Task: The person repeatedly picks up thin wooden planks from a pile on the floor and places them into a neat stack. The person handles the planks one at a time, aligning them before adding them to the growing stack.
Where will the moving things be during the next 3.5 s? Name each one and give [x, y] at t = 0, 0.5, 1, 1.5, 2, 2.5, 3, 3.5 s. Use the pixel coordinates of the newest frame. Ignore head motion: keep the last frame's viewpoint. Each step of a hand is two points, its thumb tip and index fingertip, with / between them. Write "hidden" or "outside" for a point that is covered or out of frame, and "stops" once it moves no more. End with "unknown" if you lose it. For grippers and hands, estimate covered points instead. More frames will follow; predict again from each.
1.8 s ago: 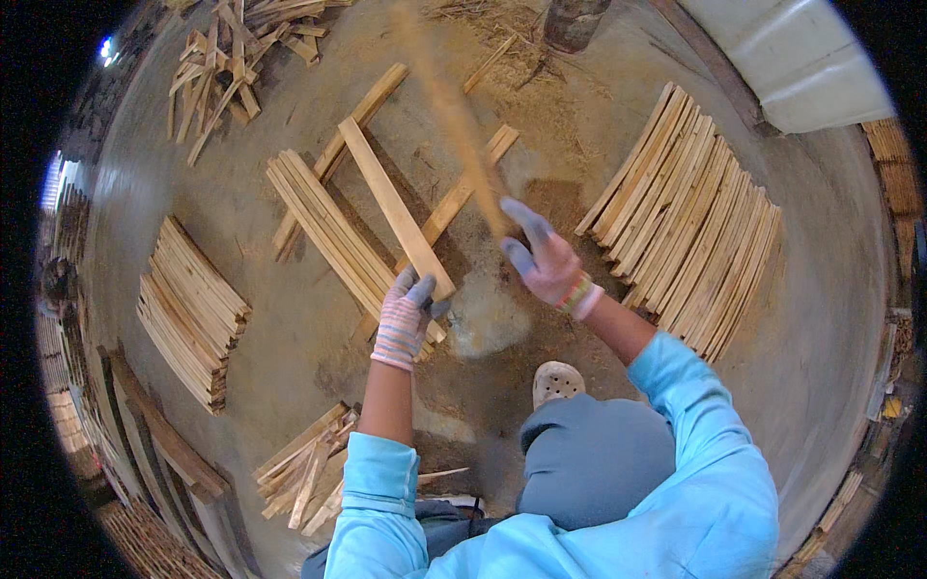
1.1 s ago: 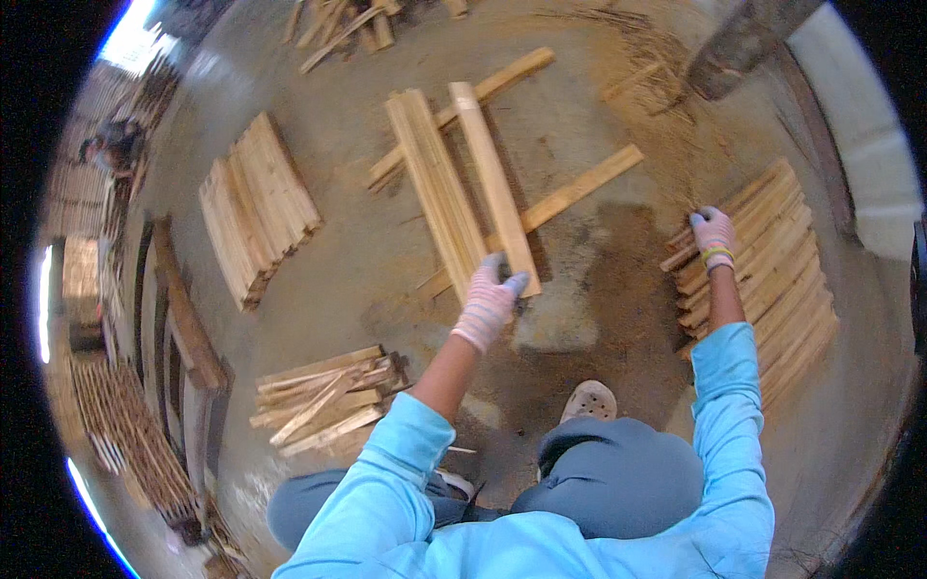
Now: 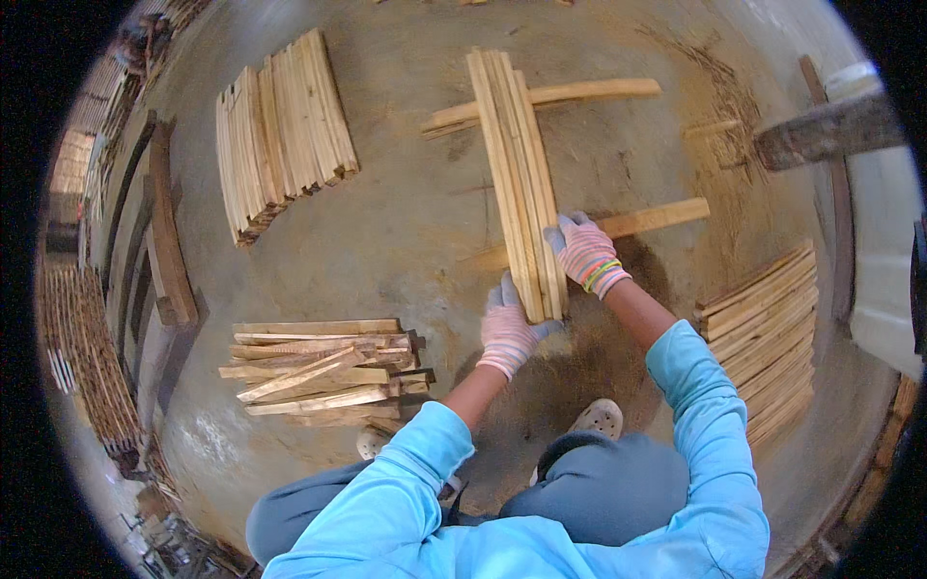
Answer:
bundle of aligned wooden planks: [519, 185] [525, 166] [460, 43] [304, 116] [277, 117] [281, 125] hidden hidden
pair of thin wooden planks: [547, 97] [547, 97] [547, 97] [547, 97] [547, 97] [555, 107] [603, 167] [589, 197]
narrow wooden slat: hidden hidden hidden hidden hidden hidden [554, 146] [570, 195]
left hand: [555, 326]/[502, 274] [549, 320]/[498, 269] [403, 243]/[374, 220] [328, 280]/[284, 249] [324, 278]/[287, 250] [326, 287]/[283, 253] [316, 274]/[286, 246] [534, 273]/[537, 252]
right hand: [551, 232]/[568, 213] [494, 172]/[541, 121] [408, 162]/[480, 76] [279, 137]/[321, 90] [259, 138]/[297, 96] [412, 84]/[451, 68] [549, 182]/[593, 162] [614, 216]/[575, 213]

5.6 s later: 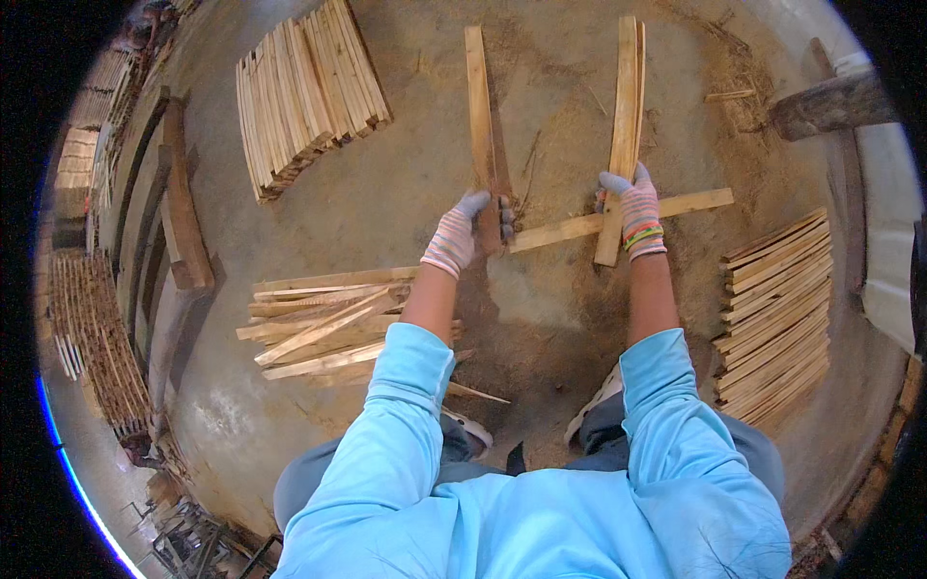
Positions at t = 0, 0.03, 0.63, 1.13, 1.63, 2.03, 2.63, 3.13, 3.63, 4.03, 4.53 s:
pair of thin wooden planks: [624, 140] [625, 141] [704, 128] [753, 149] [661, 134] [597, 120] [582, 120] [802, 238] [784, 429] [765, 413] hidden
narrow wooden slat: [482, 138] [484, 140] [324, 272] [330, 256] stops
long wooden plank with a dark edge: [616, 220] [616, 220] [616, 220] [620, 184] [505, 134] [507, 125] [532, 124] [763, 217] [775, 421] [758, 408] hidden
left hand: [477, 185]/[505, 193] [484, 187]/[503, 195] [396, 235]/[371, 222] [544, 231]/[539, 219] [512, 197]/[517, 196] [515, 203]/[526, 200] [565, 226]/[562, 204] [586, 266]/[587, 252] [595, 242]/[597, 233] [595, 211]/[587, 201] [544, 259]/[537, 239]
right hand: [601, 173]/[613, 164] [601, 173]/[613, 164] [668, 141]/[683, 139] [712, 155]/[727, 155] [634, 158]/[647, 150] [577, 165]/[588, 149] [558, 182]/[580, 161] [752, 242]/[767, 255] [763, 432]/[766, 447] [750, 426]/[748, 430] [734, 189]/[743, 173]

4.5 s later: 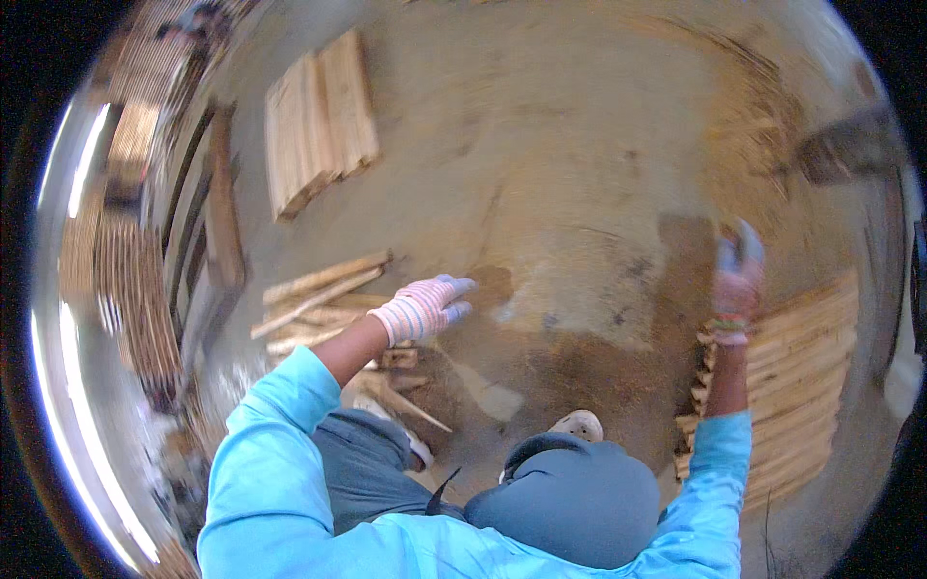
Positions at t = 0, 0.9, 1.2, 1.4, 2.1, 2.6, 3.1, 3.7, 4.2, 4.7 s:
narrow wooden slat: [326, 275] [342, 280] [557, 165] [720, 107] hidden hidden hidden hidden hidden hidden
bunch of rough wooden offcuts: [336, 326] [336, 326] [336, 326] [336, 326] [336, 326] [337, 339] [330, 352] [280, 422] [413, 505] [206, 422]
left hand: [470, 309]/[474, 287] [412, 375]/[410, 363] [440, 408]/[406, 416] [445, 407]/[402, 418] [451, 404]/[447, 410] [331, 343]/[339, 378] [317, 370]/[341, 353] [255, 440]/[299, 416] [366, 494]/[427, 483] [159, 469]/[211, 422]
right hand: [724, 244]/[738, 224] [406, 290]/[400, 278] [642, 248]/[640, 227] [736, 194]/[747, 180] [362, 301]/[348, 286] [334, 325]/[344, 282] [335, 364]/[343, 322] [244, 445]/[289, 383] [378, 489]/[432, 443] [195, 453]/[235, 364]

